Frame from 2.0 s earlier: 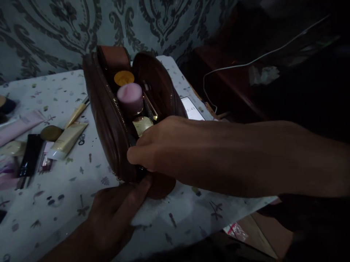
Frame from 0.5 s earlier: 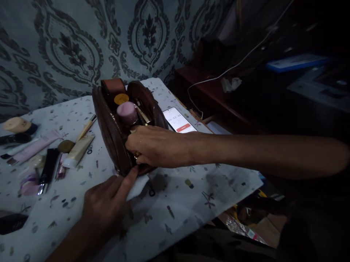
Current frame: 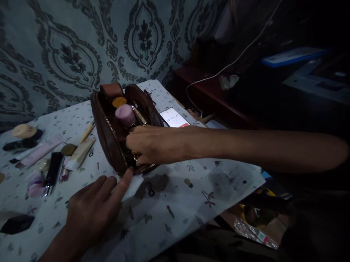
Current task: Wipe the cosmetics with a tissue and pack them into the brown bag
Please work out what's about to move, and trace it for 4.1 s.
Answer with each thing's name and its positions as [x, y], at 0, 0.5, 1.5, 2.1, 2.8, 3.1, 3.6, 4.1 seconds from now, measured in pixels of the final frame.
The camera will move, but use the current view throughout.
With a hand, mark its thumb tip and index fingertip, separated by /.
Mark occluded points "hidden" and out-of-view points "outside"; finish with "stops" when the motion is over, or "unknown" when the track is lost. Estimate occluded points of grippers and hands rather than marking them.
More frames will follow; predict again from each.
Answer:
white tissue: [133, 188] [132, 190] [127, 191] [127, 193] [127, 182] [120, 198] [80, 181] hidden
left hand: [115, 186]/[130, 170] [113, 189]/[131, 171] [110, 190]/[129, 169] [107, 194]/[128, 170] [108, 187]/[129, 167] [110, 198]/[119, 179] [74, 190]/[78, 175] [76, 168]/[73, 158]
right hand: [137, 157]/[137, 157] [129, 158]/[126, 158] [135, 156]/[136, 163] [135, 147]/[135, 154] [143, 176]/[137, 176] [139, 187]/[134, 191] [103, 225]/[102, 227] [59, 222]/[73, 213]

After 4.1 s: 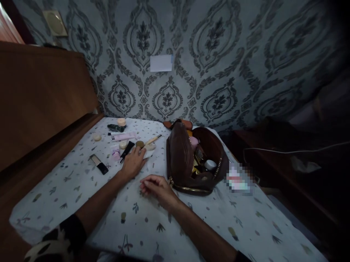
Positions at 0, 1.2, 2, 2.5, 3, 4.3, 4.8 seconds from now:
white tissue: hidden hidden [139, 163] [146, 166] [143, 147] [124, 158] [133, 152]
pink tube with silver cap: [124, 137] [126, 136] [149, 159] [154, 161] [143, 186] [140, 175] [141, 174]
left hand: [145, 157]/[146, 150] [126, 137]/[121, 138] [143, 166]/[140, 163] [146, 174]/[145, 170] [144, 147]/[146, 144] [126, 147]/[131, 156] [132, 149]/[131, 148]
right hand: [144, 180]/[141, 182] [154, 183]/[145, 184] [154, 165]/[144, 160] [153, 170]/[143, 171] [147, 176]/[135, 182] [145, 178]/[142, 175] [144, 180]/[142, 172]

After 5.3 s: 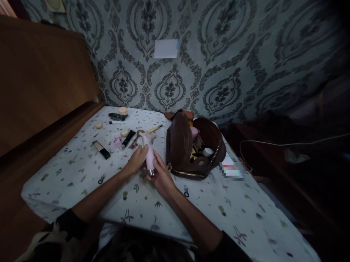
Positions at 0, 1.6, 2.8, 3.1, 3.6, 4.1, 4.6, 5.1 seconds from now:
white tissue: [142, 138] [153, 166] [133, 154] [137, 154] [146, 159] [144, 167] [147, 152] [145, 149]
pink tube with silver cap: [150, 156] hidden [142, 166] [148, 159] [152, 156] [153, 156] [157, 155] [156, 154]
left hand: [149, 146]/[148, 155] [155, 169]/[157, 167] [134, 134]/[135, 147] [136, 136]/[139, 143] [149, 145]/[146, 149] [150, 146]/[153, 147] [148, 152]/[145, 153] [147, 145]/[148, 148]

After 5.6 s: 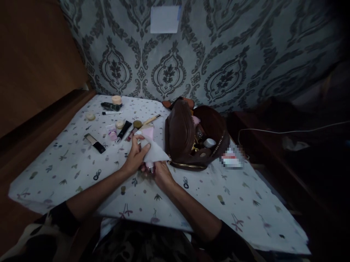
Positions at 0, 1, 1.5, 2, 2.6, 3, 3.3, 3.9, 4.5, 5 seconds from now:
white tissue: [155, 152] [138, 136] [138, 136] [149, 146] [138, 140] [136, 139] [139, 142] [147, 150] [141, 161] [127, 168]
pink tube with silver cap: [149, 142] [141, 153] [137, 153] [145, 150] [140, 153] [135, 153] [138, 145] [140, 136] [155, 150] [152, 153]
left hand: [151, 144]/[145, 140] [141, 134]/[143, 139] [133, 131]/[141, 139] [151, 143]/[150, 135] [132, 128]/[143, 138] [131, 130]/[136, 134] unknown
right hand: [149, 154]/[145, 145] [138, 165]/[148, 144] [135, 167]/[146, 145] [141, 160]/[151, 142] [137, 168]/[142, 146] [135, 172]/[144, 145] [137, 167]/[148, 142] [145, 156]/[152, 143] [155, 148]/[153, 146] [155, 155]/[155, 146]

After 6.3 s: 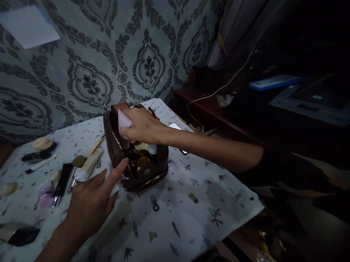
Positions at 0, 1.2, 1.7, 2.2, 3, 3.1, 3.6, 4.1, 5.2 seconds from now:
white tissue: hidden [94, 199] [42, 193] [14, 190] outside outside [64, 199] [54, 239] [55, 206]
pink tube with silver cap: [124, 125] [127, 133] stops
dark green bottle: [37, 156] [37, 156] [37, 156] [32, 158] [22, 163] [39, 172] [97, 196] [85, 208] [83, 189]
left hand: [112, 184]/[127, 158] [92, 199]/[103, 175] [40, 197]/[41, 182] [30, 167]/[37, 152] outside outside [70, 191]/[78, 176] [51, 202]/[70, 193] [70, 200]/[84, 190]
right hand: [124, 129]/[123, 127] [115, 127]/[111, 131] [81, 246]/[86, 246] [84, 240]/[75, 245] [86, 218]/[82, 209] [78, 220]/[78, 195] [79, 225]/[92, 216] [68, 248]/[82, 231] [71, 231]/[86, 209]

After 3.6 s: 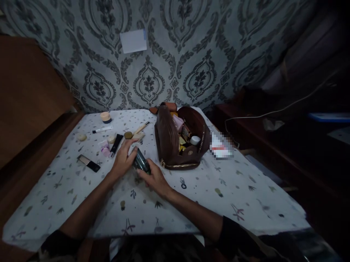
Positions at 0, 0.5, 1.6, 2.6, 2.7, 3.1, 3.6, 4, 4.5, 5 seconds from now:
white tissue: [131, 151] [122, 171] [125, 153] [117, 159] [116, 160] [116, 161] [127, 155] [142, 169] [131, 165] [119, 161]
dark green bottle: [141, 162] [132, 166] [133, 153] [124, 161] [124, 162] [125, 160] [130, 155] [136, 163] [138, 168] [139, 163]
left hand: [137, 147]/[140, 141] [126, 148]/[133, 149] [138, 151]/[140, 152] [113, 140]/[121, 139] [114, 141]/[119, 140] [115, 141]/[119, 141] [135, 154]/[137, 148] [133, 148]/[140, 165] [139, 154]/[141, 164] [130, 175]/[136, 159]
right hand: [137, 170]/[142, 170] [133, 178]/[136, 175] [135, 170]/[139, 164] [135, 174]/[134, 176] [133, 175]/[132, 174] [134, 173]/[138, 172] [136, 168]/[135, 176] [143, 162]/[147, 153] [143, 163]/[150, 154] [148, 170]/[152, 153]

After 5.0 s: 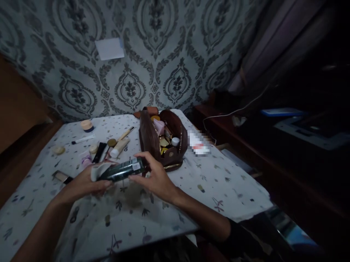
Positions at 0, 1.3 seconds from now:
white tissue: [99, 172] [150, 150]
dark green bottle: [121, 171] [180, 105]
left hand: [111, 185]/[118, 167] [152, 144]/[158, 135]
right hand: [129, 177]/[133, 159] [176, 119]/[175, 108]

